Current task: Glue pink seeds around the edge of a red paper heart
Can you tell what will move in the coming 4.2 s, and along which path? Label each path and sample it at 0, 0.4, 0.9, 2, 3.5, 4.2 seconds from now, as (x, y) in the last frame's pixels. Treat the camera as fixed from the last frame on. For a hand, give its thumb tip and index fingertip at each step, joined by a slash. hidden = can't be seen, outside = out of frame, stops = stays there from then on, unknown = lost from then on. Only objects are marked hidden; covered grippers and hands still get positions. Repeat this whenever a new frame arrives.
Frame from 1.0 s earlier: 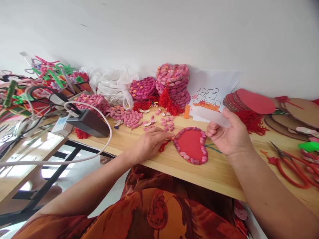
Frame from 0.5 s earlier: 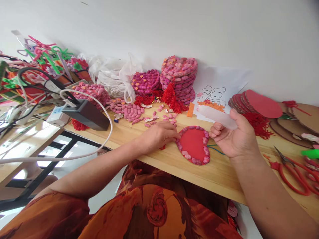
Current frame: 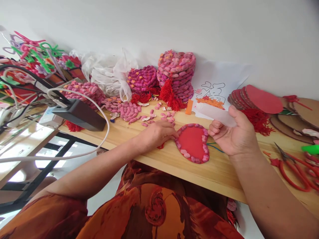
left hand: (176, 135)/(178, 139) (176, 137)/(180, 139) (177, 137)/(178, 140) (178, 136)/(179, 140) (171, 146)/(178, 141) (168, 140)/(177, 142)
right hand: (227, 106)/(222, 115) (227, 106)/(221, 114) (227, 105)/(222, 113) (226, 106)/(223, 113) (229, 106)/(225, 114) (233, 104)/(226, 115)

